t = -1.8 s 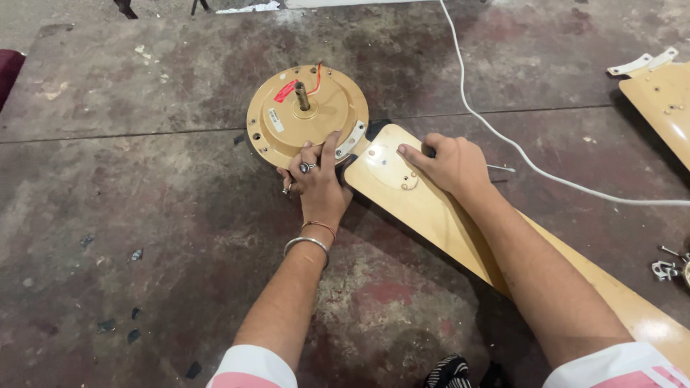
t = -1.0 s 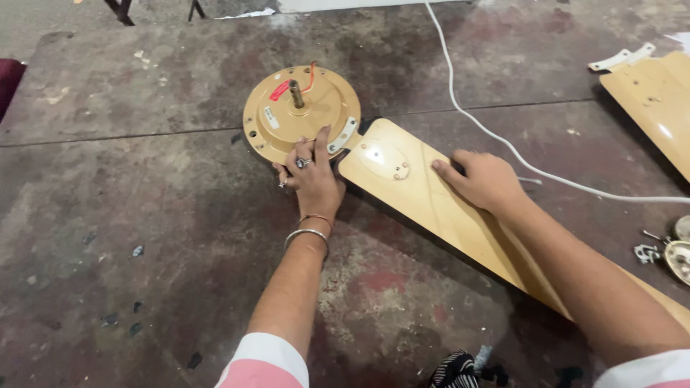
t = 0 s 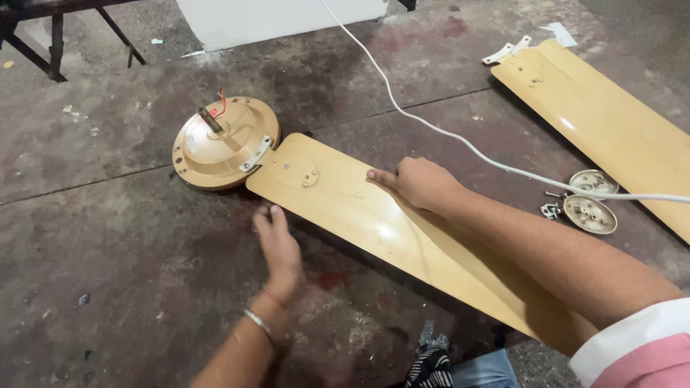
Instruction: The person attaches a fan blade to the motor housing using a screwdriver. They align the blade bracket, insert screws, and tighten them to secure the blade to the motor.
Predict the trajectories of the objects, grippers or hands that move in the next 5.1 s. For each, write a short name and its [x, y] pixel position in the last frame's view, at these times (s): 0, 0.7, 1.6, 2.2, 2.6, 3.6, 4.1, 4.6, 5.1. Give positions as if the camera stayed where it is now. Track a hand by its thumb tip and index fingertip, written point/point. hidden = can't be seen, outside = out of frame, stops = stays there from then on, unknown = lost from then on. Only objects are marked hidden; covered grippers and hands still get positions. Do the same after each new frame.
gold fan motor with one attached blade: [226, 142] [228, 147] [207, 157] [198, 165] [187, 174] [181, 156] [188, 152] [238, 184] [269, 194]
black-handled screwdriver: [451, 195] [478, 204] [427, 240] [257, 351] outside [241, 361] [280, 220] [297, 175] [324, 191]
left hand: [277, 207]/[274, 203] [334, 208]/[317, 206] [247, 209]/[261, 208] [151, 266]/[157, 263] outside [216, 157]/[127, 141] [199, 116]/[189, 136] [244, 153]/[244, 173] [270, 154]/[275, 175]
right hand: [367, 177]/[406, 200] [446, 229]/[461, 210] [384, 261]/[397, 269] [203, 379]/outside outside [169, 344]/[172, 351] [262, 177]/[265, 177] [264, 181]/[291, 154] [289, 190]/[328, 182]

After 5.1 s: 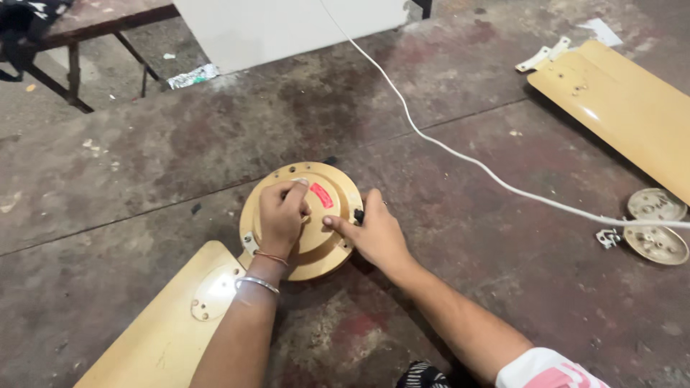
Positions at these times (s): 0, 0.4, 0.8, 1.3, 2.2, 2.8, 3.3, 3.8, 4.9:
gold fan motor with one attached blade: [302, 220] [295, 214] [290, 216] [302, 213] [260, 161] stops
gold fan blade with white bracket: [620, 121] [620, 121] [620, 121] outside outside [640, 266] outside [620, 276] [643, 273]
black-handled screwdriver: [360, 218] [357, 210] [427, 181] hidden hidden [546, 238] [556, 218] [550, 209] [556, 217]
left hand: [303, 181]/[309, 203] [294, 176]/[303, 192] [285, 182]/[290, 200] [375, 247]/[358, 205] [326, 177]/[328, 156] [314, 236]/[346, 231] [329, 193]/[343, 213] [341, 217]/[335, 195] [369, 195]/[357, 179]
right hand: [325, 219]/[363, 207] [339, 204]/[360, 195] [411, 187]/[428, 175] [601, 150]/[671, 105] [559, 231]/[549, 156] [542, 281]/[496, 246] [514, 226]/[536, 224] [502, 206]/[516, 212] [500, 198]/[513, 213]

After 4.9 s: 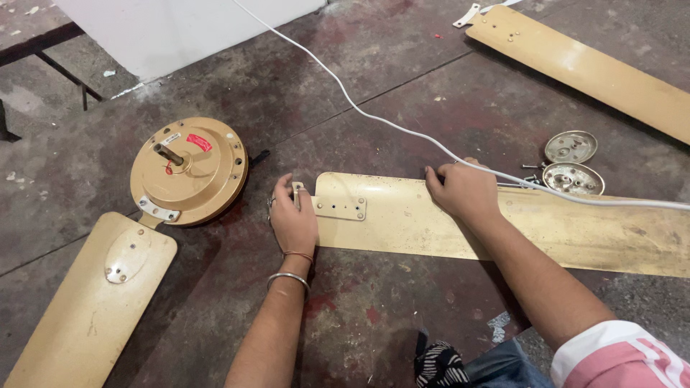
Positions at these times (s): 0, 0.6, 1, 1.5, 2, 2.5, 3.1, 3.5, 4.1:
gold fan blade with white bracket: [507, 222] [506, 225] [492, 201] [496, 227] stops
black-handled screwdriver: [480, 181] [478, 179] [507, 188] [464, 223] [452, 231] [430, 221] [411, 215] [525, 128] [619, 154]
left hand: [301, 188]/[288, 174] [295, 181]/[296, 182] [276, 186]/[289, 182] [299, 190]/[298, 181] [298, 188]/[299, 182] [301, 189]/[305, 184] [289, 187]/[293, 175] [290, 188]/[297, 181] [295, 187]/[301, 182]
right hand: [428, 171]/[443, 183] [422, 213]/[448, 191] [465, 217]/[438, 199] [423, 249]/[410, 240] [422, 262]/[408, 245] [381, 255]/[402, 245] [351, 236]/[378, 223] [500, 132]/[512, 129] [594, 171]/[615, 169]

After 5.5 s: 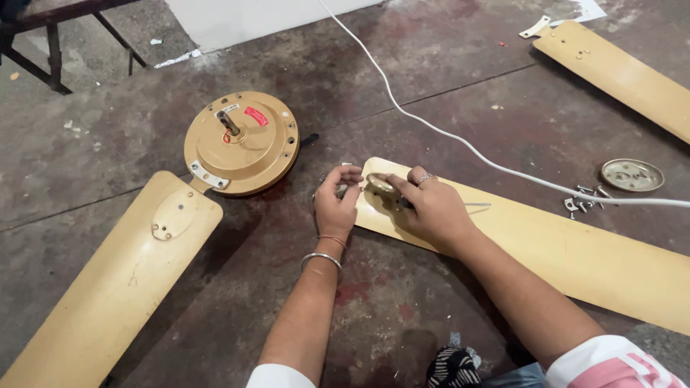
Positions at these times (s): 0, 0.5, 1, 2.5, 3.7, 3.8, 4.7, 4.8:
gold fan blade with white bracket: [528, 248] [532, 248] [532, 241] [560, 246] [544, 230] [543, 225] [516, 216] [517, 216]
black-handled screwdriver: [444, 206] [422, 179] [438, 195] [651, 199] [498, 256] [461, 262] [417, 230] [417, 228]
oval gold-rimmed blade cover: [382, 184] [391, 176] [386, 189] [399, 203] hidden hidden hidden hidden
small silver screw: hidden hidden hidden hidden [433, 229] [398, 240] [381, 205] [382, 204]
left hand: [353, 184]/[356, 172] [370, 225]/[367, 187] [371, 212]/[362, 203] [366, 207]/[380, 190] [381, 208]/[371, 196] [384, 199]/[373, 190] [387, 179]/[371, 178] [387, 179]/[370, 177]
right hand: [394, 209]/[389, 181] [406, 185]/[396, 169] [400, 206]/[387, 181] [587, 194]/[575, 192] [437, 243]/[444, 230] [402, 252]/[405, 243] [379, 212]/[388, 209] [382, 211]/[389, 208]

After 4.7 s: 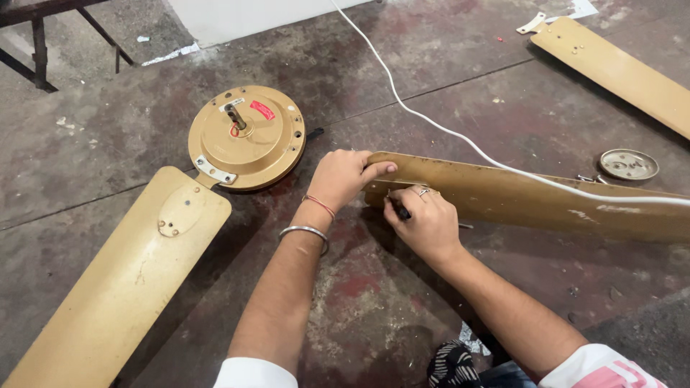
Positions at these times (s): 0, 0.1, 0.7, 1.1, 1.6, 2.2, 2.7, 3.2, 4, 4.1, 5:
gold fan blade with white bracket: [523, 200] [523, 201] [524, 203] [528, 207] [531, 223] [528, 223] [515, 212] [506, 209] [508, 211] [508, 210] [525, 199]
black-handled screwdriver: [426, 218] [426, 216] [454, 212] [452, 220] [438, 240] [433, 251] [429, 246] [418, 244] [417, 245] [416, 245] [466, 214]
small silver screw: [389, 194] [390, 193] hidden hidden hidden hidden [389, 216] [388, 215] hidden hidden hidden
left hand: [395, 168]/[376, 168] [395, 168]/[375, 168] [392, 171]/[381, 164] [373, 157]/[366, 178] [382, 198]/[380, 198] [402, 215]/[391, 204] [384, 199]/[402, 197] [386, 205]/[400, 200] [390, 215]/[401, 206] [389, 219]/[400, 206] [372, 207]/[387, 199]
right hand: [388, 201]/[396, 197] [390, 200]/[397, 197] [394, 192]/[407, 147] [400, 202]/[409, 163] [392, 210]/[405, 194] [399, 228]/[405, 215] [401, 226]/[409, 221] [401, 226]/[409, 220] [401, 225]/[407, 219] [402, 226]/[409, 219] [398, 211]/[407, 188]

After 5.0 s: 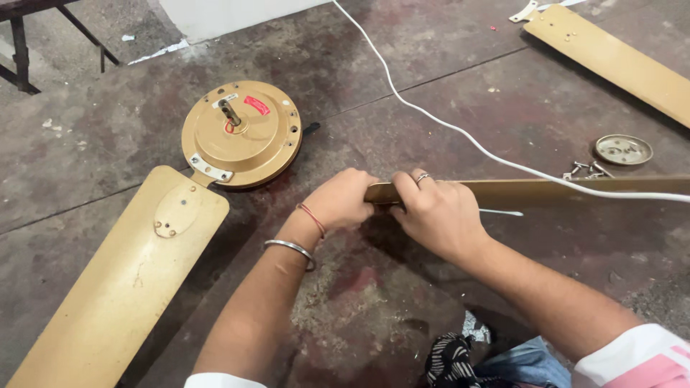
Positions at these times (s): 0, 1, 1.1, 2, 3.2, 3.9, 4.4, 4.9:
gold fan blade with white bracket: [523, 192] [528, 249] [528, 248] [509, 229] [483, 212] [487, 209] [489, 210] [504, 211]
black-handled screwdriver: [464, 210] [392, 175] [391, 175] [386, 145] [364, 125] [358, 128] [359, 128] [366, 130]
left hand: [368, 206]/[382, 196] [367, 221]/[367, 213] [365, 219]/[362, 207] [357, 187]/[346, 158] [376, 187]/[353, 171] [376, 185]/[352, 167] stops
right hand: [394, 209]/[403, 185] [385, 221]/[394, 187] [382, 217]/[392, 185] [368, 186]/[379, 142] [369, 112]/[357, 94] [366, 115]/[349, 94] [364, 115]/[349, 96] [354, 122]/[351, 88]

